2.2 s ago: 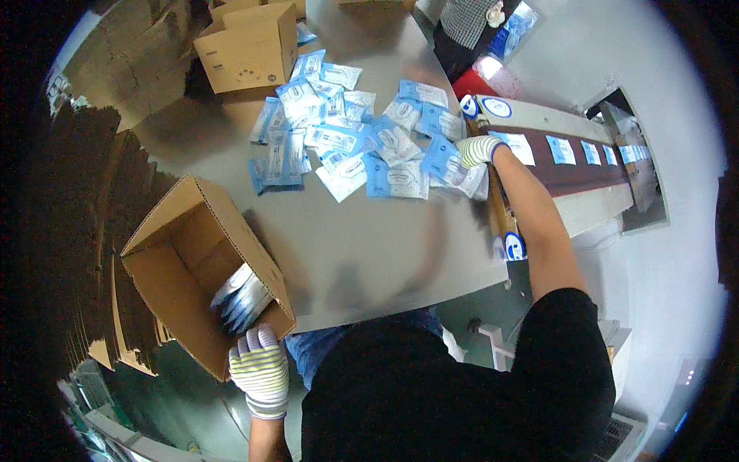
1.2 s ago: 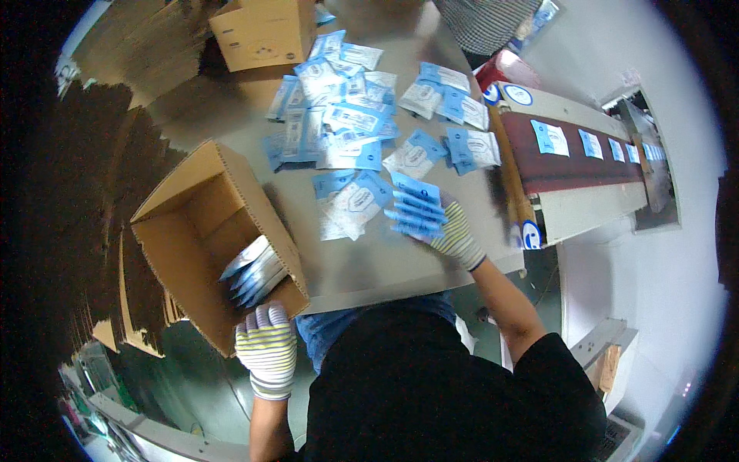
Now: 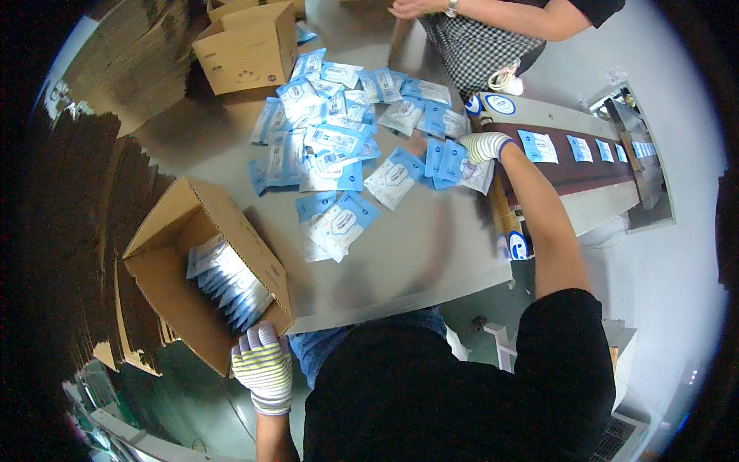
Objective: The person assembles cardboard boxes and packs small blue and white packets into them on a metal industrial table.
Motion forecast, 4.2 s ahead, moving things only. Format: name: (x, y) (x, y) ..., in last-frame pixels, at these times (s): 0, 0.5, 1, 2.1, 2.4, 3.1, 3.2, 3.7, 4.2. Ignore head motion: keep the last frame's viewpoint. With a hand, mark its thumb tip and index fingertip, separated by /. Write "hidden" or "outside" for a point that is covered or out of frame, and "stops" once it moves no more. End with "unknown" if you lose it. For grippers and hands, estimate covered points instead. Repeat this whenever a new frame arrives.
brown cardboard box: (208, 274) (203, 272) (207, 273) (204, 275) (202, 278) (218, 291) (222, 285) (164, 257) (187, 86)
bunch of blue and white packets: (457, 165) (397, 207) (392, 223) (330, 282) (291, 297) (192, 266) (185, 259) (192, 226) (192, 226)
left hand: (275, 334)/(265, 327) (270, 331)/(260, 323) (279, 336)/(268, 327) (279, 333)/(273, 328) (283, 335)/(276, 327) (296, 333)/(291, 329) (302, 333)/(296, 331) (215, 309)/(191, 295) unknown
right hand: (471, 165)/(465, 155) (419, 210)/(410, 188) (415, 238)/(412, 205) (352, 285)/(346, 290) (320, 281)/(314, 281) (219, 256)/(197, 226) (207, 235)/(192, 213) (246, 315)/(213, 287) (216, 109)/(210, 88)

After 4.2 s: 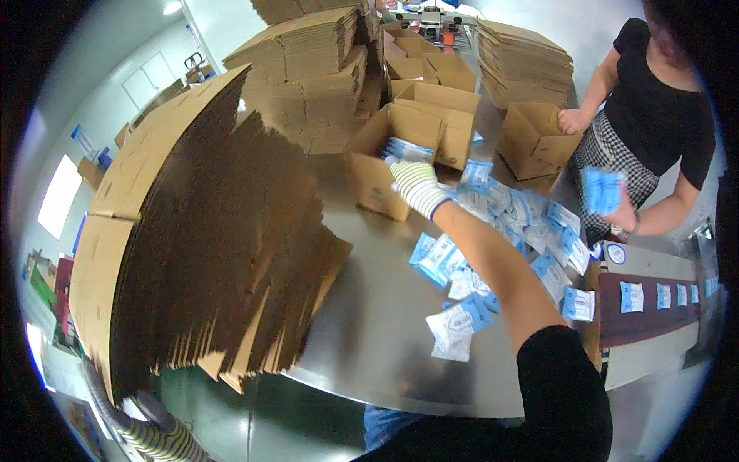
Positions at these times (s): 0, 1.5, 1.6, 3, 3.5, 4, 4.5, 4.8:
brown cardboard box: (393, 159) (429, 125) stops
brown cardboard box: hidden (427, 361) (424, 363) (394, 353) (389, 337) (412, 352) (381, 325) (394, 336)
left hand: (122, 388)/(90, 380) (275, 320)/(271, 312) (281, 320)/(273, 313) (309, 362)/(293, 357) (399, 427)/(349, 386) (406, 368)/(409, 348) (373, 370)/(362, 352) (325, 396)/(317, 372)
right hand: (397, 185)/(396, 162) (567, 367)/(509, 328) (565, 356)/(510, 324) (471, 322)/(483, 258) (406, 311)/(432, 256) (468, 305)/(465, 288) (401, 372)/(423, 329) (403, 393)/(398, 368)

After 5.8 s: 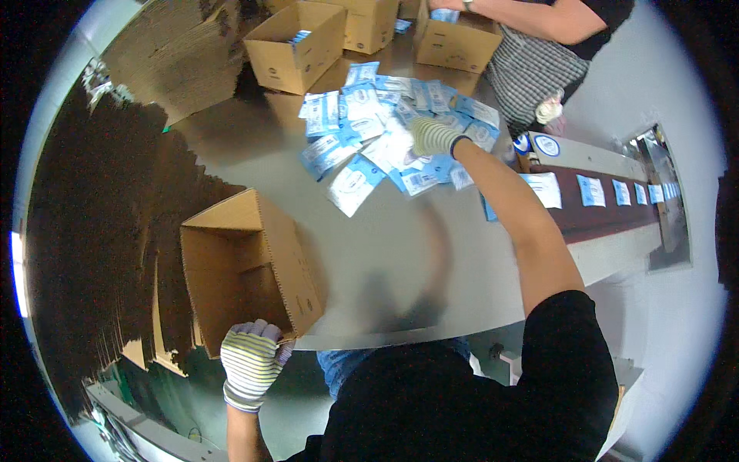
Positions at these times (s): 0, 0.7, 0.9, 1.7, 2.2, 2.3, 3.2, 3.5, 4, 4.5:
brown cardboard box: (251, 273) (256, 275) (274, 272) (260, 284) (264, 289) (267, 292) (293, 240) (281, 283) (276, 291) (281, 292)
bunch of blue and white packets: (395, 147) (519, 189) (497, 204) (266, 330) (303, 318) (305, 294) stops
bunch of blue and white packets: hidden hidden hidden (510, 209) (510, 209) (510, 209) (495, 202) (473, 238) (481, 216) (423, 272)
left hand: (290, 345)/(277, 343) (292, 339)/(277, 337) (312, 344)/(299, 341) (339, 358)/(334, 361) (337, 349)/(332, 341) (329, 346)/(323, 343) (293, 325)/(299, 310) (335, 359)/(335, 340) (335, 359)/(336, 338) (342, 359)/(341, 337)
right hand: (411, 164)/(415, 139) (529, 196)/(523, 176) (507, 209)/(509, 198) (310, 342)/(289, 301) (363, 362)/(339, 344) (407, 295)/(394, 265) (510, 202)/(507, 186) (481, 254)/(488, 228) (493, 229)/(491, 205) (433, 284)/(420, 237)

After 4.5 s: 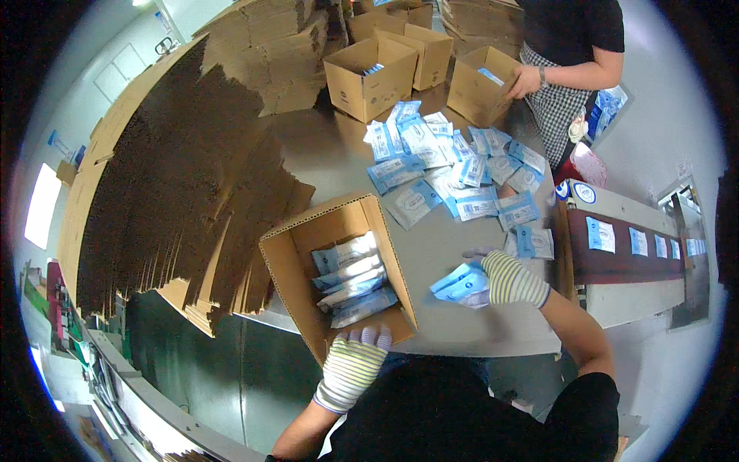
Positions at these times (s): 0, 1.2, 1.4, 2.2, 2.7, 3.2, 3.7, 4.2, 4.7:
brown cardboard box: (337, 277) (342, 271) (361, 273) (357, 260) (363, 254) (342, 260) (333, 262) (342, 268) (334, 258)
bunch of blue and white packets: (464, 284) (472, 270) (493, 299) (321, 258) (335, 253) (379, 260) (379, 260) hidden hidden
bunch of blue and white packets: hidden hidden hidden hidden hidden (545, 242) (527, 253) (401, 266) (331, 239)
left hand: (377, 349)/(381, 328) (382, 344)/(385, 324) (387, 346)/(387, 331) (395, 325)/(393, 315) (395, 325)/(394, 313) (375, 334)/(376, 315) (368, 334)/(374, 316) (389, 339)/(388, 328) (364, 335)/(361, 317)
right hand: (470, 300)/(465, 257) (477, 293)/(480, 258) (446, 325)/(431, 282) (341, 258)/(337, 233) (342, 248)/(346, 233) (538, 214)/(540, 199) (531, 260)/(531, 235) (415, 281)/(403, 232) (335, 302)/(320, 254)

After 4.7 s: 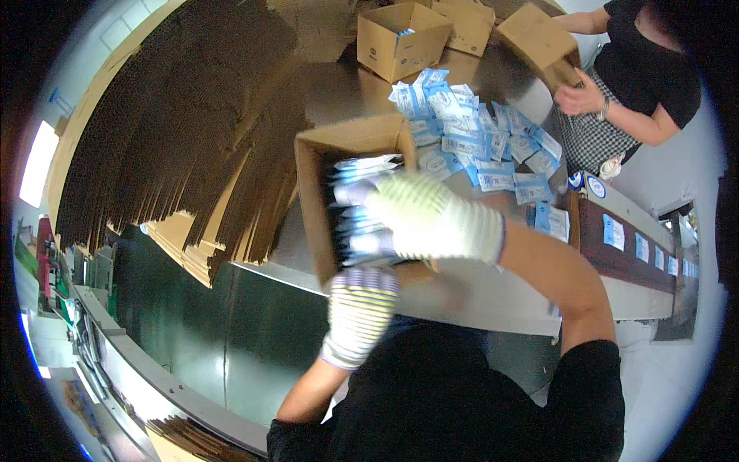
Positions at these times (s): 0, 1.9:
left hand: (382, 289)/(382, 269) (191, 422)/(115, 299)
right hand: (361, 246)/(350, 194) (492, 146)/(488, 130)

